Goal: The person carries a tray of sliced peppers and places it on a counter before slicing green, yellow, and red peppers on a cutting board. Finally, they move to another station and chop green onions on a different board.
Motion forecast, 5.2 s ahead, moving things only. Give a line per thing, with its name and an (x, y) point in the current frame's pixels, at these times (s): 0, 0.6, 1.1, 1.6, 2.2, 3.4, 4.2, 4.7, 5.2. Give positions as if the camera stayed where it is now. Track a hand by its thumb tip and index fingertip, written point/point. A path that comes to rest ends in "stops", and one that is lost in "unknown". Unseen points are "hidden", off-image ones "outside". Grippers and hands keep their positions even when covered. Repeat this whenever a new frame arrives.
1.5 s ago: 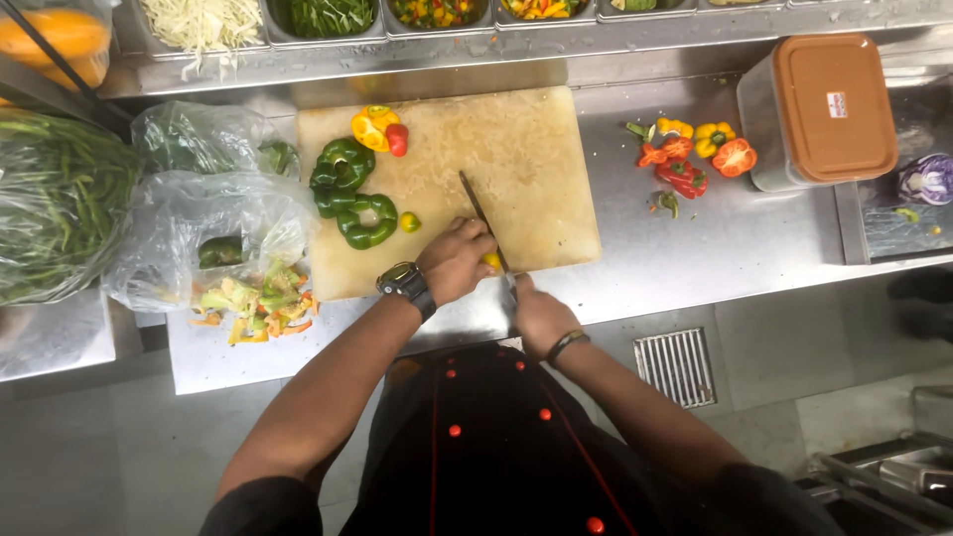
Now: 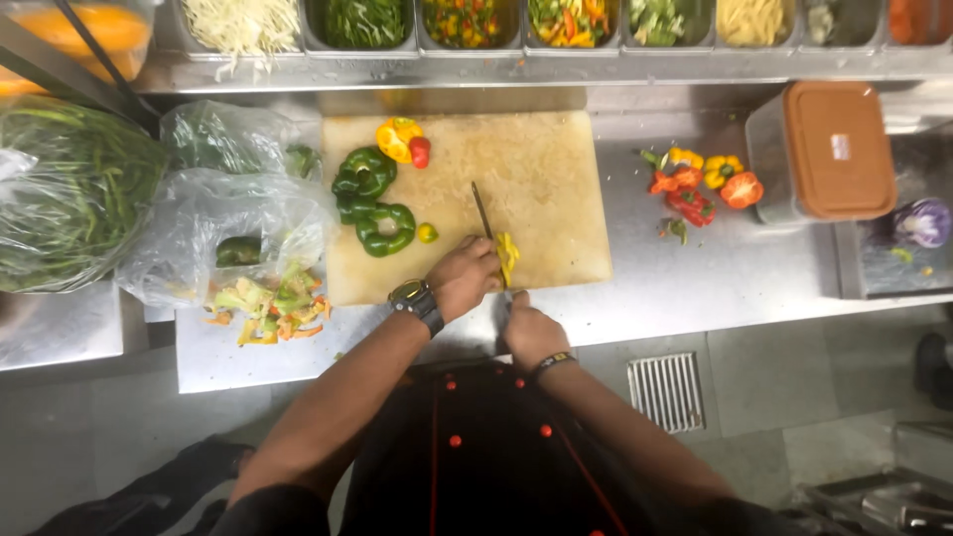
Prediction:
black-handled kitchen knife: (493, 250) (505, 264) (497, 247) (510, 232) (496, 265) (476, 248) (507, 240) (498, 274) (461, 265)
small round yellow-green pepper piece: (426, 232) (426, 232) (426, 232) (426, 232) (447, 254) (478, 267) hidden hidden hidden
green pepper ring: (384, 228) (384, 228) (384, 228) (384, 228) (384, 228) (384, 228) (384, 228) (406, 237) (439, 242)
left hand: (498, 283)/(499, 269) (488, 263)/(492, 262) (487, 262)/(491, 262) (484, 261)/(485, 251) (451, 267)/(460, 250) (472, 269)/(476, 270) (478, 270)/(480, 267) (419, 262)/(416, 241) (444, 267)/(421, 224)
right hand: (520, 325)/(528, 307) (537, 348)/(542, 317) (523, 320)/(529, 299) (529, 277)/(512, 281) (515, 333)/(506, 323) (515, 316)/(517, 299) (519, 310)/(506, 298) (516, 363)/(505, 350) (511, 330)/(510, 307)

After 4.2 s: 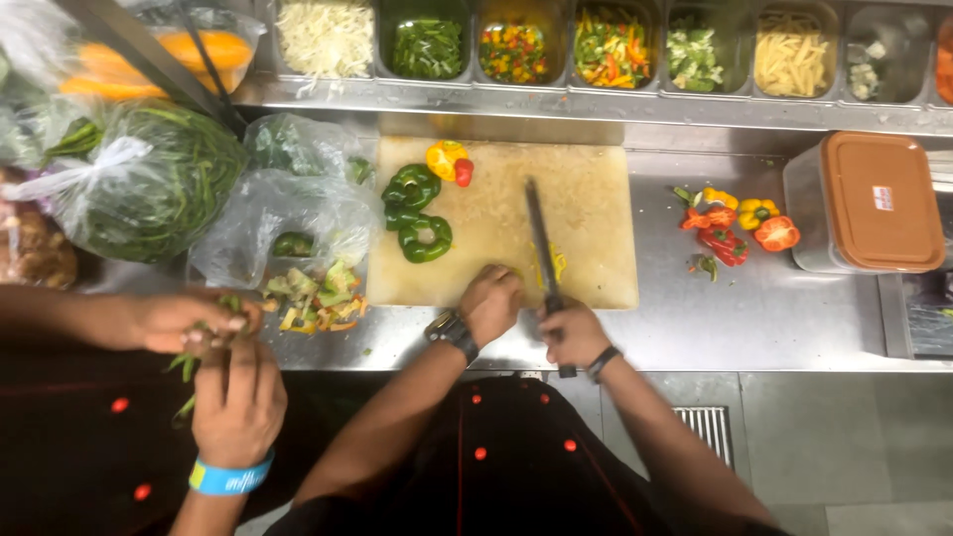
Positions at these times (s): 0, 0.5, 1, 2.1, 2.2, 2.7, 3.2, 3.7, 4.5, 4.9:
black-handled kitchen knife: (546, 268) (535, 299) (500, 286) (529, 286) (519, 274) (532, 292) (516, 274) (524, 288) (541, 254) (525, 299)
green pepper ring: (424, 237) (459, 255) (483, 262) (519, 280) (519, 282) (521, 284) (517, 281) (516, 278) (496, 274) (500, 281)
left hand: (516, 293)/(518, 290) (462, 279)/(461, 259) (484, 287)/(467, 245) (520, 299)/(517, 275) (521, 300)/(517, 276) (515, 294)/(515, 280) (514, 296)/(514, 282) (511, 294)/(509, 281) (486, 285)/(492, 277) (494, 279)/(494, 277)
right hand: (551, 336)/(540, 323) (544, 388)/(535, 373) (541, 353)/(543, 331) (566, 351)/(565, 333) (554, 350)/(554, 327) (572, 374)/(566, 338) (555, 346)/(554, 326) (555, 357)/(554, 333) (567, 340)/(558, 330) (565, 364)/(568, 341)

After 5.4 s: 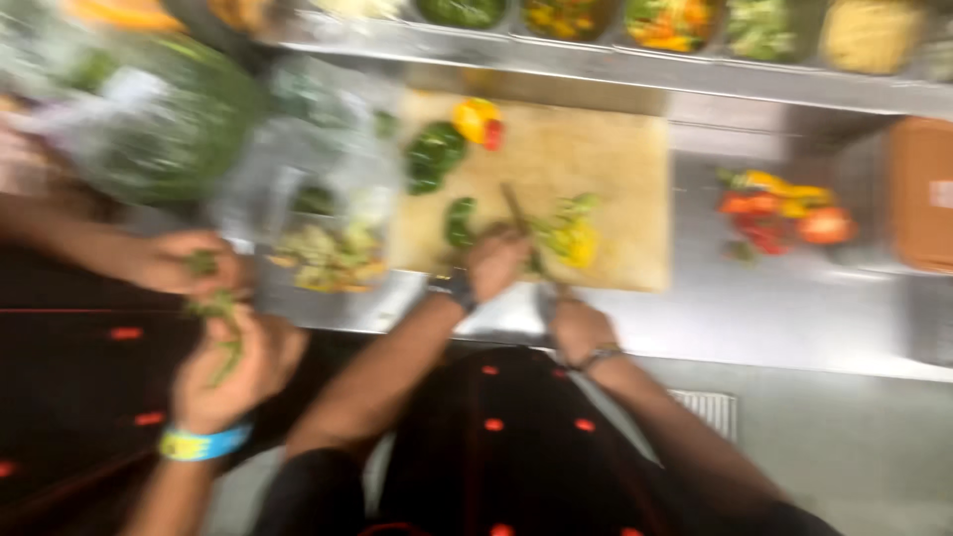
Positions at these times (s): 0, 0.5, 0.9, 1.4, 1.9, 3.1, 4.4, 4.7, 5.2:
black-handled kitchen knife: (533, 250) (535, 253) (537, 237) (528, 260) (543, 256) (532, 272) (513, 243) (509, 241) (557, 228)
curved green pepper piece: (459, 223) (459, 223) (459, 223) (449, 227) (488, 252) (518, 260) (518, 245) (518, 245) (495, 247)
left hand: (521, 254)/(532, 245) (523, 257)/(528, 254) (513, 257)/(525, 252) (461, 246)/(458, 229) (472, 263)/(483, 239) (503, 252)/(511, 248) (509, 257)/(510, 249) (511, 260)/(509, 251) (497, 258)/(502, 241)
right hand: (563, 315)/(568, 306) (564, 319)/(569, 309) (563, 324)/(561, 298) (565, 345)/(553, 334) (567, 347)/(560, 340) (569, 342)/(566, 317) (550, 326)/(545, 297) (546, 323)/(546, 295) (565, 314)/(562, 308)

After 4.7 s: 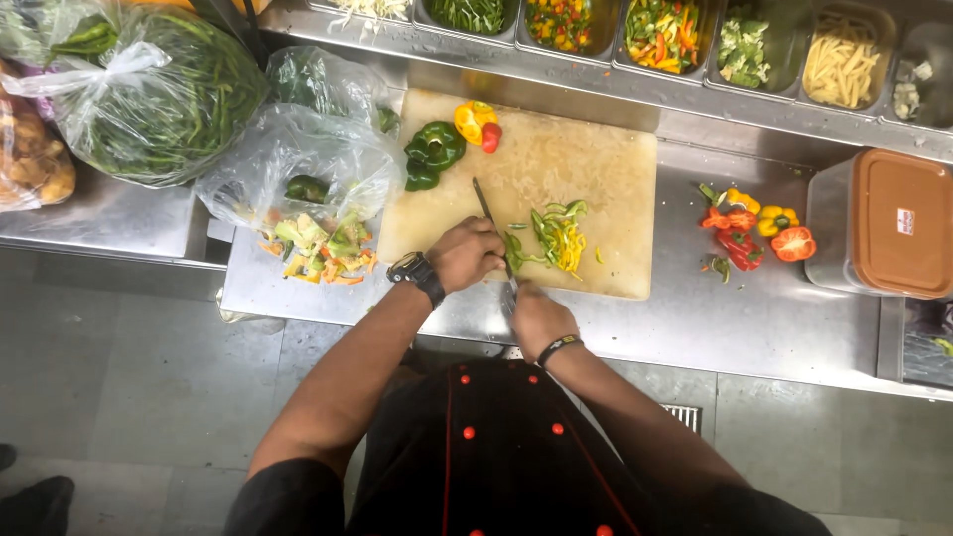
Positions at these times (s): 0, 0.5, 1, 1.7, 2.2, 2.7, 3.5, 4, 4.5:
black-handled kitchen knife: (499, 247) (546, 238) (511, 261) (502, 262) (488, 248) (487, 247) (595, 244) (590, 230) (616, 233)
curved green pepper piece: (508, 252) (485, 252) (492, 261) (495, 266) (499, 267) (501, 264) hidden hidden hidden
pile of sliced pepper strips: (560, 238) (556, 234) (549, 242) (549, 242) (549, 242) (549, 242) (543, 234) (566, 217) (564, 204)
left hand: (500, 266)/(498, 257) (486, 263)/(492, 247) (485, 262)/(491, 253) (485, 267)/(488, 260) (485, 265)/(487, 263) (483, 263)/(486, 262) (524, 282)/(494, 230) (554, 226)/(548, 179) (474, 175)/(472, 145)
right hand: (530, 332)/(531, 303) (549, 323)/(547, 318) (549, 341)/(545, 312) (530, 334)/(533, 312) (514, 331)/(519, 307) (517, 343)/(519, 305) (579, 324)/(584, 305) (581, 306)/(570, 287) (619, 271)/(598, 268)

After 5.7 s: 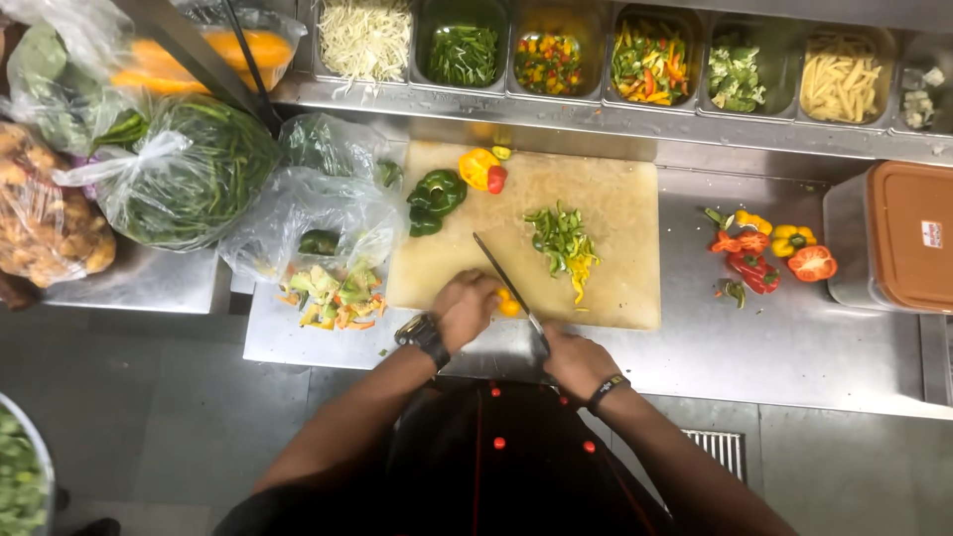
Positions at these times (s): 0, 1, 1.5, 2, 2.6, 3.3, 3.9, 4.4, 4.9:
black-handled kitchen knife: (514, 293) (513, 304) (500, 288) (491, 283) (524, 285) (642, 270) (640, 286) (598, 287) (535, 317)
orange-yellow pepper piece: (508, 302) (503, 303) (503, 301) (505, 295) (538, 330) (546, 365) hidden hidden hidden
small red pepper piece: (496, 179) (496, 179) (496, 179) (496, 179) (496, 179) (496, 179) (496, 179) (509, 287) (514, 304)
left hand: (496, 300)/(500, 290) (489, 290)/(492, 289) (489, 292)/(492, 290) (484, 298)/(489, 294) (522, 348)/(521, 331) (534, 383)/(538, 357) (520, 223)/(530, 202) (506, 291)/(507, 272) (504, 303)/(511, 295)
right hand: (553, 364)/(552, 336) (554, 383)/(550, 351) (541, 370)/(537, 337) (532, 371)/(528, 339) (588, 378)/(570, 361) (617, 341)/(610, 323) (603, 362)/(598, 349) (592, 371)/(587, 364) (570, 387)/(572, 357)

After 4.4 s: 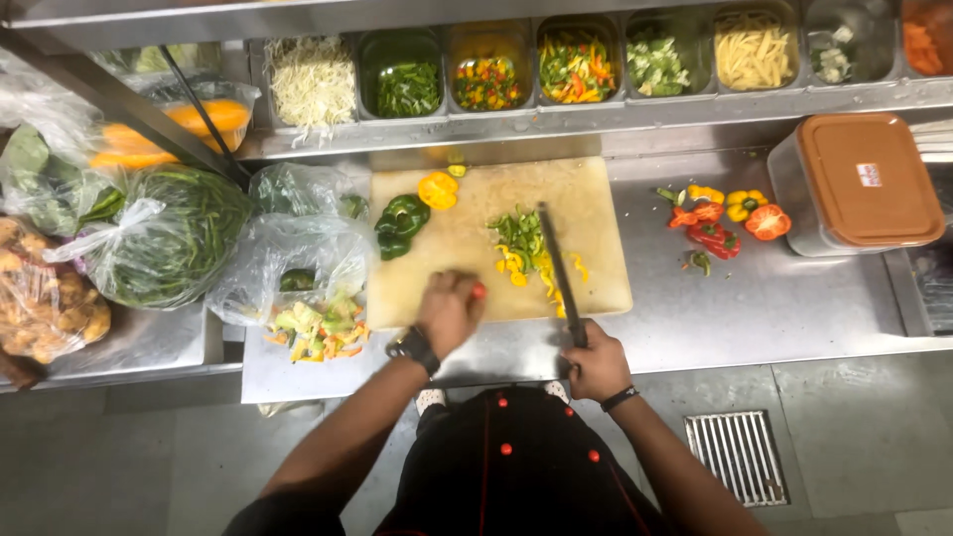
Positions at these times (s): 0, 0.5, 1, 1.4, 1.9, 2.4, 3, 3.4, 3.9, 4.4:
black-handled kitchen knife: (563, 280) (509, 317) (485, 296) (486, 295) (480, 296) (479, 299) (480, 288) (529, 291) (594, 315) (525, 300)
small red pepper piece: (478, 292) (486, 307) (486, 311) (485, 308) (486, 298) (486, 294) (497, 274) stops
small yellow-green pepper nub: (457, 170) (457, 170) (457, 170) (457, 170) (457, 170) (457, 170) (457, 170) (457, 170) (464, 228) (471, 290)
left hand: (476, 296)/(474, 278) (478, 308)/(482, 300) (477, 311)/(478, 304) (478, 310)/(478, 304) (476, 308)/(476, 305) (470, 307)/(473, 307) (421, 278)/(421, 277) (435, 211)/(433, 194) (464, 183)/(463, 182) (471, 295)/(470, 281)
right hand: (571, 361)/(565, 354) (550, 379)/(549, 351) (525, 358)/(525, 343) (539, 380)/(526, 349) (527, 370)/(520, 341) (521, 380)/(514, 341) (535, 366)/(523, 361) (570, 369)/(548, 360) (599, 405)/(584, 391) (566, 381)/(549, 375)

